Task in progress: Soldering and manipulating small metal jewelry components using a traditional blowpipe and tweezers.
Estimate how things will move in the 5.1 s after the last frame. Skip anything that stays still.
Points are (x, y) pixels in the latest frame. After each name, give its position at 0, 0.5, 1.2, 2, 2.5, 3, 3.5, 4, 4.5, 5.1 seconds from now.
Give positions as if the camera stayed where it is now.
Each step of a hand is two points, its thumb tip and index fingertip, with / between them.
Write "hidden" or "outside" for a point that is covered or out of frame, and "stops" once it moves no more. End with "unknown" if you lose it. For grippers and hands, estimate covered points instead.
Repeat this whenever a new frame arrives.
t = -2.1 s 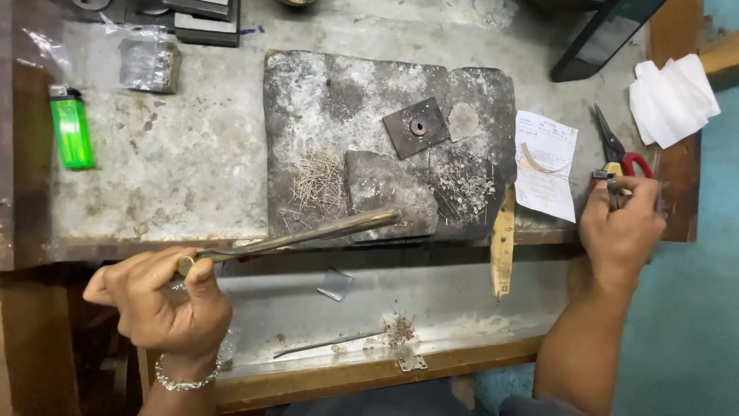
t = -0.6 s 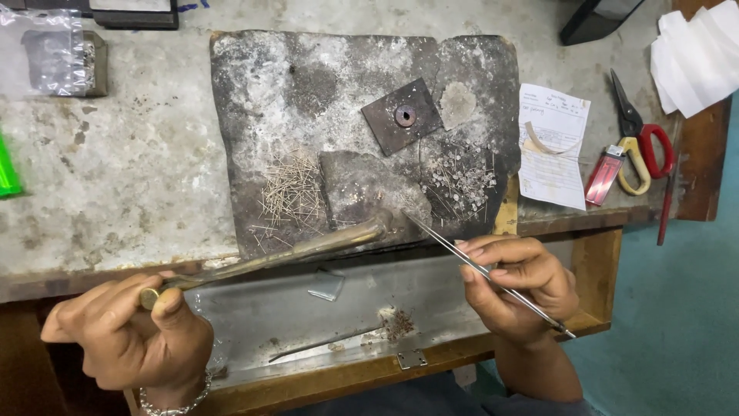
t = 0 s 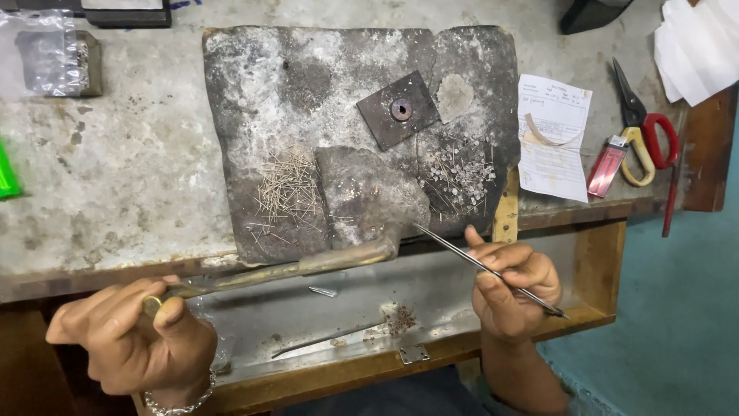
brass soldering blowpipe torch: (281, 272) (294, 272) (292, 274) (290, 272) (294, 270) (293, 271) (276, 273) (264, 271) (262, 272) (274, 272)
left hand: (167, 304)/(154, 293) (184, 306)/(172, 290) (180, 300)/(168, 290) (180, 297)/(168, 289) (186, 294)/(178, 285) (188, 293)/(176, 284) (153, 306)/(145, 297) (144, 308)/(135, 296) (143, 307)/(135, 300) (160, 303)/(147, 294)

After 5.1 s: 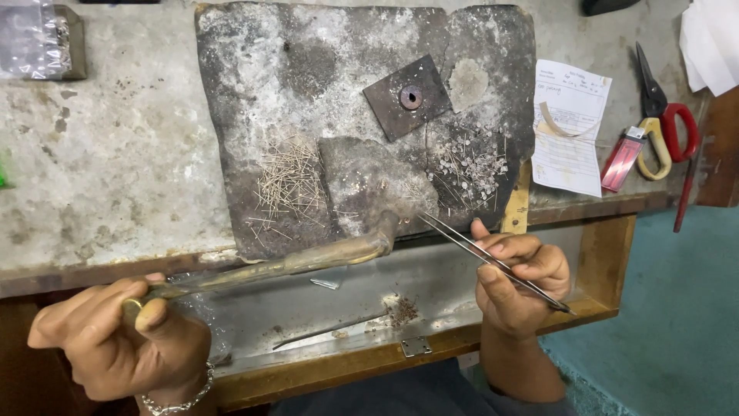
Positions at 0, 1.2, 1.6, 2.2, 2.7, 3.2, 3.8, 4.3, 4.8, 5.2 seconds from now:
brass soldering blowpipe torch: (273, 269) (268, 264) (265, 265) (219, 260) (201, 262) (196, 257) (226, 251) (256, 261) (265, 269) (268, 268)
long steel tweezers: (494, 262) (520, 251) (518, 248) (497, 283) (441, 305) (453, 272) (501, 271) (485, 250) (477, 247) (474, 251)
left hand: (151, 305)/(138, 293) (154, 297)/(140, 284) (148, 301)/(137, 285) (77, 325)/(85, 315) (45, 338)/(62, 324) (42, 336)/(56, 322) (93, 313)/(93, 300) (134, 307)/(125, 296) (140, 305)/(129, 289) (143, 299)/(135, 286)
right hand: (489, 273)/(514, 273) (524, 260)/(552, 268) (520, 256)/(551, 263) (476, 287)/(521, 298) (412, 306)/(456, 300) (410, 283)/(449, 268) (488, 278)/(531, 274) (484, 256)/(513, 257) (480, 253)/(503, 248) (477, 256)/(501, 253)

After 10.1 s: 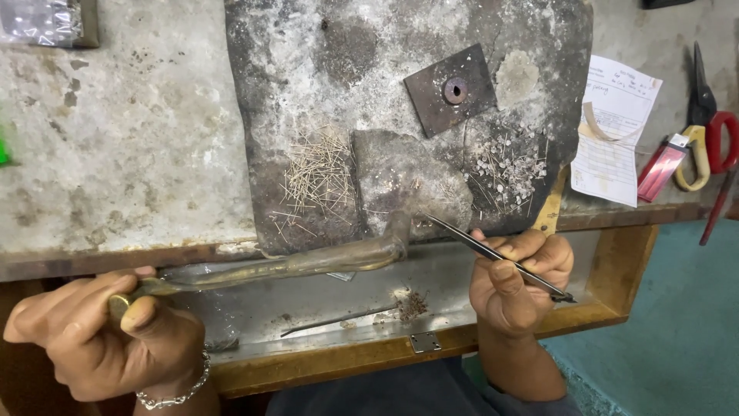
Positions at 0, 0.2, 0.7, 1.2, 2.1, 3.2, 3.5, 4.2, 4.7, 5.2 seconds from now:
brass soldering blowpipe torch: (273, 268) (268, 267) (264, 269) (263, 269) (261, 271) (267, 264) (266, 264) (270, 264) (281, 250) (276, 251)
long steel tweezers: (500, 259) (502, 257) (505, 259) (502, 263) (496, 263) (509, 237) (508, 236) (505, 248) stops
left hand: (141, 308)/(128, 285) (135, 309)/(124, 287) (133, 312)/(119, 291) (130, 312)/(120, 292) (130, 317)/(115, 294) (135, 309)/(124, 289) (135, 308)/(119, 290) (138, 307)/(124, 286) (158, 287)/(147, 281) (147, 298)/(134, 282)
right hand: (504, 267)/(530, 266) (504, 265)/(530, 264) (504, 265)/(532, 267) (505, 273)/(534, 271) (493, 275)/(527, 275) (507, 241)/(546, 232) (505, 238)/(543, 232) (504, 260)/(542, 262) stops

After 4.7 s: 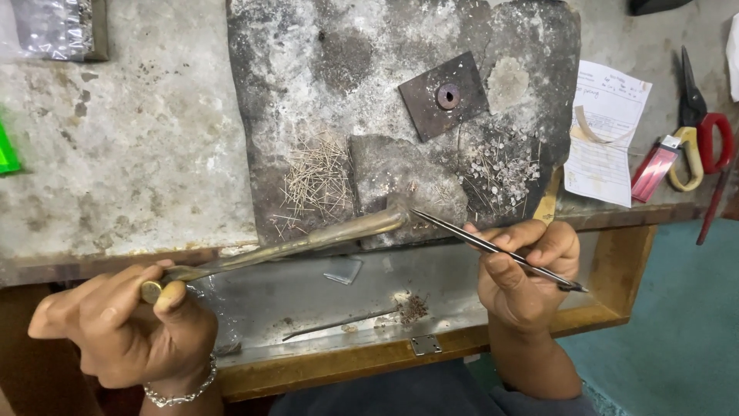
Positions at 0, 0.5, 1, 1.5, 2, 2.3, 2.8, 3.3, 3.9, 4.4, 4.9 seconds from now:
left hand: (164, 284)/(154, 279) (154, 294)/(140, 279) (170, 292)/(157, 277) (181, 283)/(164, 269) (176, 290)/(160, 275) (178, 289)/(162, 273) (181, 289)/(162, 273) (171, 292)/(151, 274) (174, 289)/(157, 274) (182, 284)/(165, 269) (166, 288)/(148, 274)

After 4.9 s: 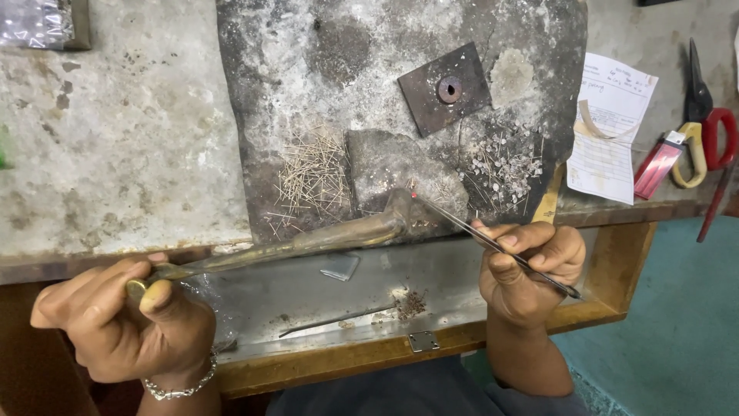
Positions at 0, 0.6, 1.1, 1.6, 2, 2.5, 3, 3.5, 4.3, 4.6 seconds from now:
brass soldering blowpipe torch: (279, 248) (276, 250) (278, 249) (301, 246) (301, 245) (288, 245) (271, 245) (265, 248) stops
left hand: (158, 290)/(140, 275) (157, 293)/(138, 276) (157, 290)/(141, 273) (186, 279)/(170, 267) (186, 274)/(171, 265) (172, 284)/(153, 270) (152, 286)/(138, 273) (149, 290)/(134, 274) (151, 295)/(129, 271) (149, 293)/(128, 277)

